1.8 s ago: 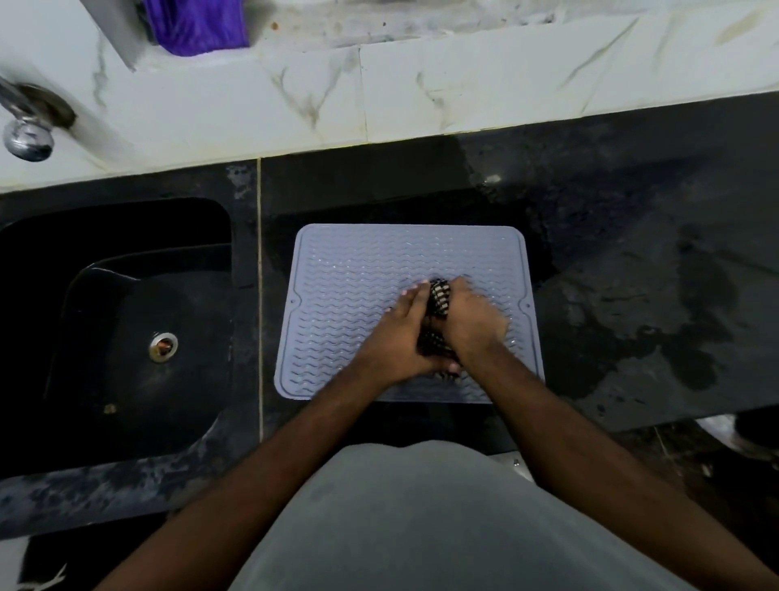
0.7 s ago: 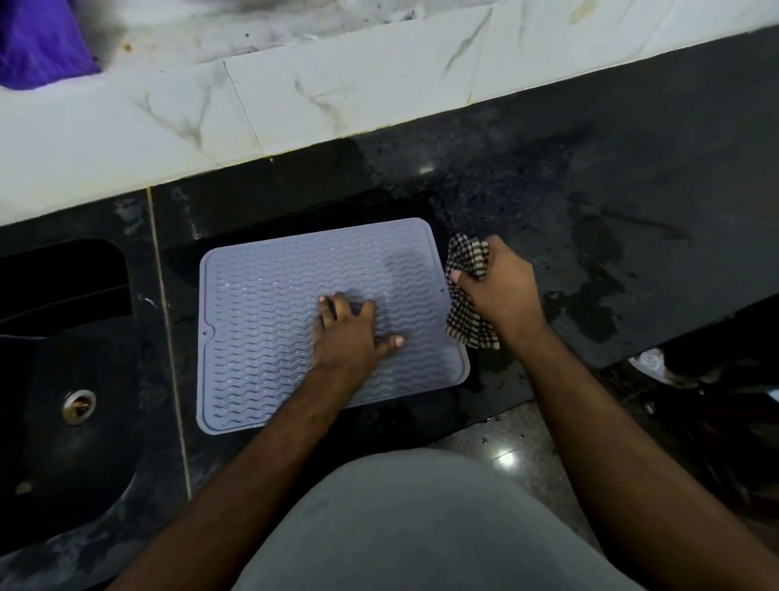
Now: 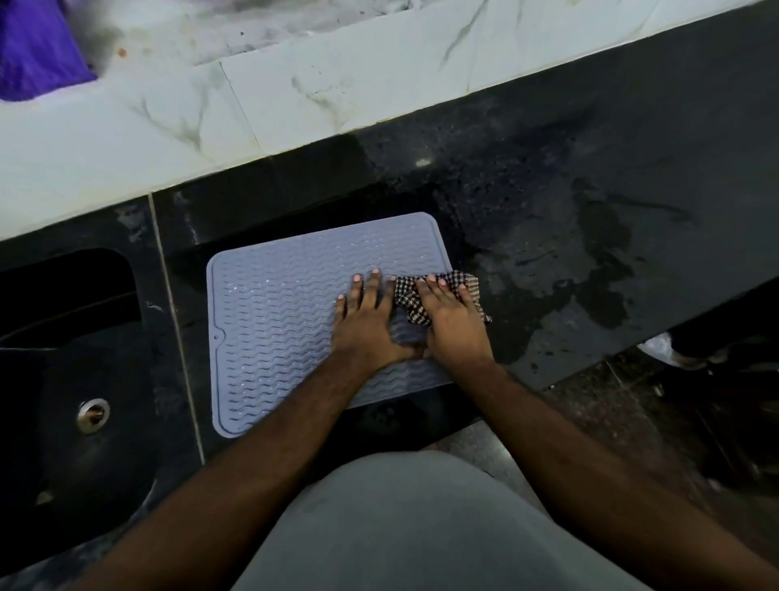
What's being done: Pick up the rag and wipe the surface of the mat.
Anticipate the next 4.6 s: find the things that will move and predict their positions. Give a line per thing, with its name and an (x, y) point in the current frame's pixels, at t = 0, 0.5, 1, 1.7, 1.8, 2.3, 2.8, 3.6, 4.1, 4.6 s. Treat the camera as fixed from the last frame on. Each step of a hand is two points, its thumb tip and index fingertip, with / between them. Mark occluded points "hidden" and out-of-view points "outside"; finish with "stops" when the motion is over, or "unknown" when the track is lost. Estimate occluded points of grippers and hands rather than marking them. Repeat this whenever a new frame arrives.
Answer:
black and beige checkered rag: (436, 296) (436, 330) (457, 262) (399, 313) (400, 314) (397, 313) (365, 331) (327, 343) (297, 355) (251, 368)
left hand: (428, 348)/(388, 275) (418, 346)/(392, 276) (402, 362)/(375, 280) (399, 365)/(372, 280) (399, 365)/(371, 280) (380, 378)/(347, 296) (342, 389)/(300, 305) (281, 406)/(231, 329) (251, 420)/(214, 339) (244, 429)/(209, 346)
right hand: (427, 330)/(425, 279) (431, 349)/(429, 318) (453, 270)/(478, 260) (389, 296)/(402, 286) (390, 293)/(403, 285) (388, 293)/(401, 286) (354, 301)/(368, 304) (311, 315)/(331, 314) (280, 318)/(290, 329) (231, 331)/(243, 341)

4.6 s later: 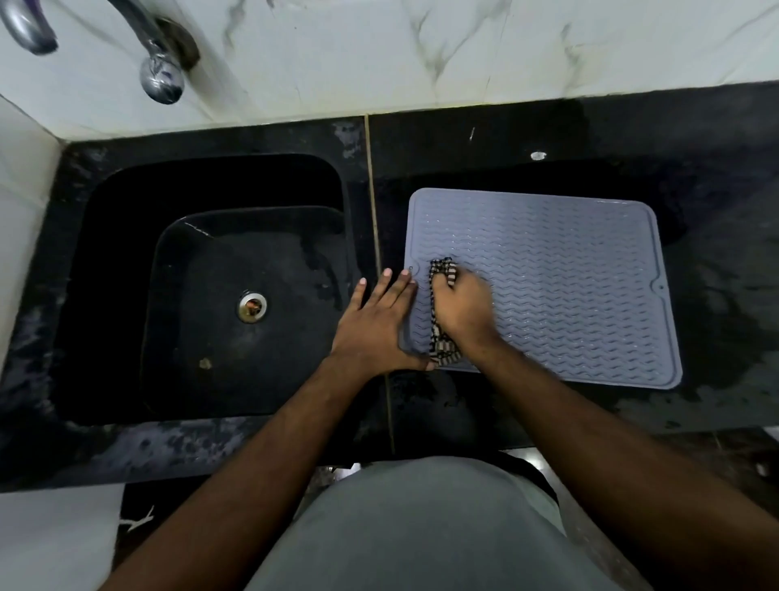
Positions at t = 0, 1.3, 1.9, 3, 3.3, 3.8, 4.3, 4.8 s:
black and beige checkered rag: (443, 310) (468, 321) (460, 305) (469, 317) (423, 314) (412, 318) (422, 323) (474, 330)
left hand: (435, 364)/(412, 276) (421, 320)/(403, 266) (428, 282)/(445, 293) (406, 316)/(413, 300) (396, 333)/(400, 305) (386, 320)/(387, 320) (396, 319)/(395, 312) (403, 326)/(391, 298)
right hand: (439, 269)/(438, 281) (468, 286)/(471, 292) (472, 263)/(468, 260) (470, 291)/(480, 278) (430, 288)/(445, 271) (408, 318)/(407, 281) (424, 326)/(414, 293) (484, 334)/(467, 296)

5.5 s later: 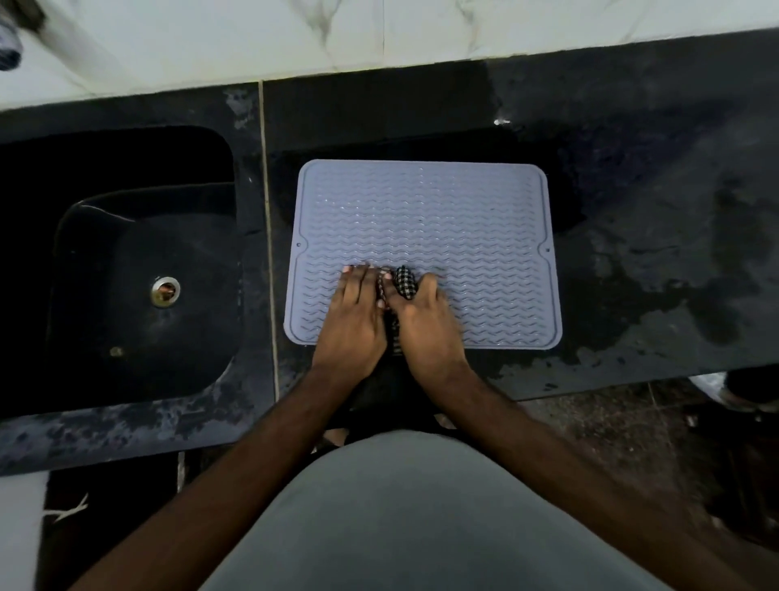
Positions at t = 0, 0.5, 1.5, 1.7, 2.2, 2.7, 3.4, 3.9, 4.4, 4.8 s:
black and beige checkered rag: (398, 300) (458, 307) (520, 304) (539, 308) (601, 266) (534, 279) (489, 288) (436, 288) (434, 288) (385, 307)
left hand: (378, 303)/(371, 273) (416, 308)/(379, 267) (476, 304)/(465, 261) (474, 306)/(462, 262) (486, 289)/(462, 261) (492, 319)/(476, 249) (466, 323)/(437, 246) (428, 326)/(399, 248) (397, 336)/(373, 257) (372, 333)/(355, 258)
right hand: (396, 307)/(388, 274) (468, 314)/(451, 274) (528, 315)/(518, 271) (548, 316)/(536, 272) (614, 278)/(643, 219) (525, 302)/(536, 261) (483, 298)/(496, 270) (430, 300)/(448, 271) (426, 294)/(441, 270) (380, 294)/(393, 268)

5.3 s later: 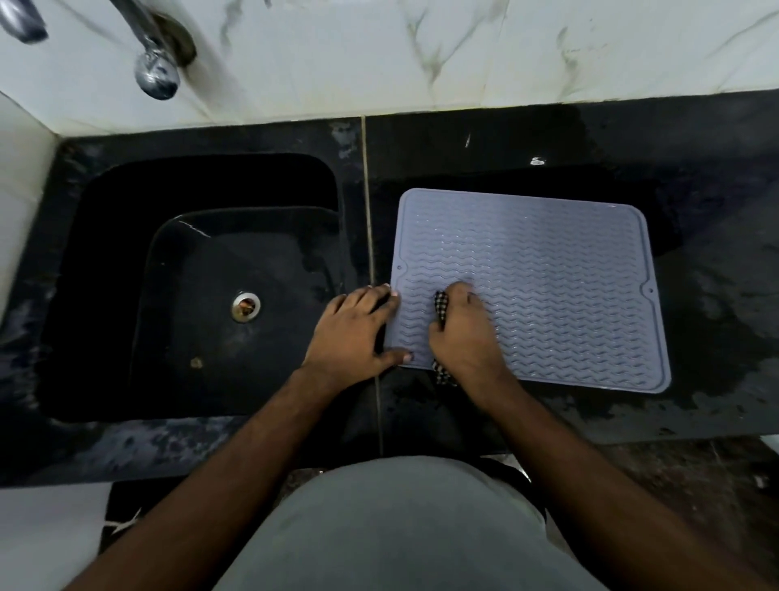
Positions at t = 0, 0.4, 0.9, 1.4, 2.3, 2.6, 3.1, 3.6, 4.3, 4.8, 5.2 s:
black and beige checkered rag: (442, 333) (402, 330) (375, 334) (473, 307) (588, 294) (520, 285) (495, 286) (444, 278) (399, 251) (586, 226) (593, 226)
gray ribbed silicone mat: (525, 283) (525, 283) (525, 283) (525, 283) (514, 283) (518, 284) (508, 282) stops
left hand: (412, 353)/(395, 290) (394, 363)/(390, 294) (362, 347)/(350, 282) (410, 312)/(393, 263) (522, 289)/(490, 239) (520, 289)/(489, 239) (466, 312)/(428, 231) (415, 305)/(401, 234) (393, 290)/(378, 199) (495, 265)/(487, 218) (525, 291)/(509, 222)
right hand: (436, 318)/(454, 289) (398, 315)/(411, 290) (364, 312)/(372, 292) (481, 283)/(487, 262) (582, 278)/(589, 258) (512, 271)/(516, 247) (483, 271)/(490, 247) (434, 264)/(441, 240) (398, 229)/(401, 216) (595, 199)/(590, 189) (604, 201)/(603, 200)

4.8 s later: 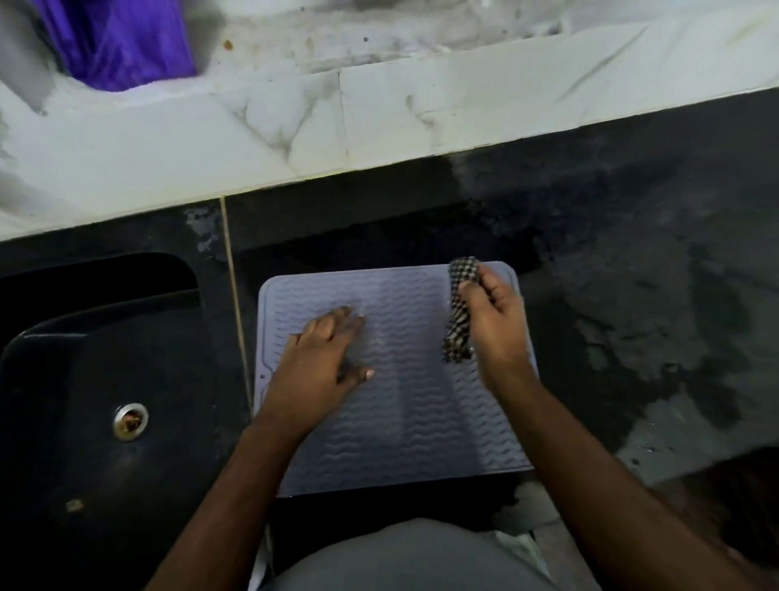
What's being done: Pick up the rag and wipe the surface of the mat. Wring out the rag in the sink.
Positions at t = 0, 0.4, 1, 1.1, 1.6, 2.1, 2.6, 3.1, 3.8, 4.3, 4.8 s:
black and beige checkered rag: (460, 308) (476, 292) (357, 304) (326, 313) (252, 325) (191, 346) (100, 521) (46, 568) (17, 582) outside outside
left hand: (374, 365)/(361, 309) (413, 382)/(389, 305) (327, 374)/(292, 324) (328, 380)/(293, 325) (206, 351)/(214, 346) (154, 402)/(156, 385) (63, 488)/(137, 448) outside/(13, 488) outside outside/(2, 519) outside
right hand: (462, 282)/(459, 266) (480, 268)/(483, 262) (346, 278)/(354, 260) (316, 286)/(323, 265) (233, 300)/(239, 277) (174, 319)/(168, 306) (84, 486)/(69, 449) outside/(19, 490) outside/(45, 480) outside outside

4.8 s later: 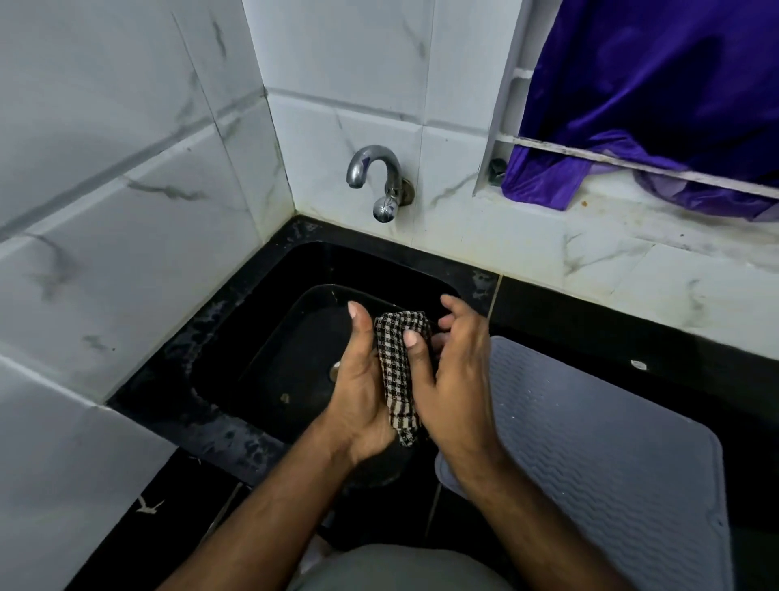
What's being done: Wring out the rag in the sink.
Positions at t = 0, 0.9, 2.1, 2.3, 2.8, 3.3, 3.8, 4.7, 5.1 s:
black and beige checkered rag: (399, 369) (374, 342) (385, 394) (386, 387) (376, 415) hidden hidden (409, 393) (416, 392)
left hand: (361, 305)/(444, 329) (402, 380)/(396, 374) (381, 387)/(381, 376) (378, 386)/(373, 376) (398, 417)/(396, 412) (371, 384)/(379, 329) (374, 391)/(381, 341) (405, 383)/(411, 404) (408, 394)/(416, 413)
right hand: (417, 330)/(442, 298) (417, 373)/(375, 328) (382, 425)/(394, 420) (388, 399)/(388, 371) (400, 380)/(368, 342) (391, 401)/(386, 391) (394, 409)/(393, 397) (444, 387)/(442, 344) (447, 356)/(416, 364)

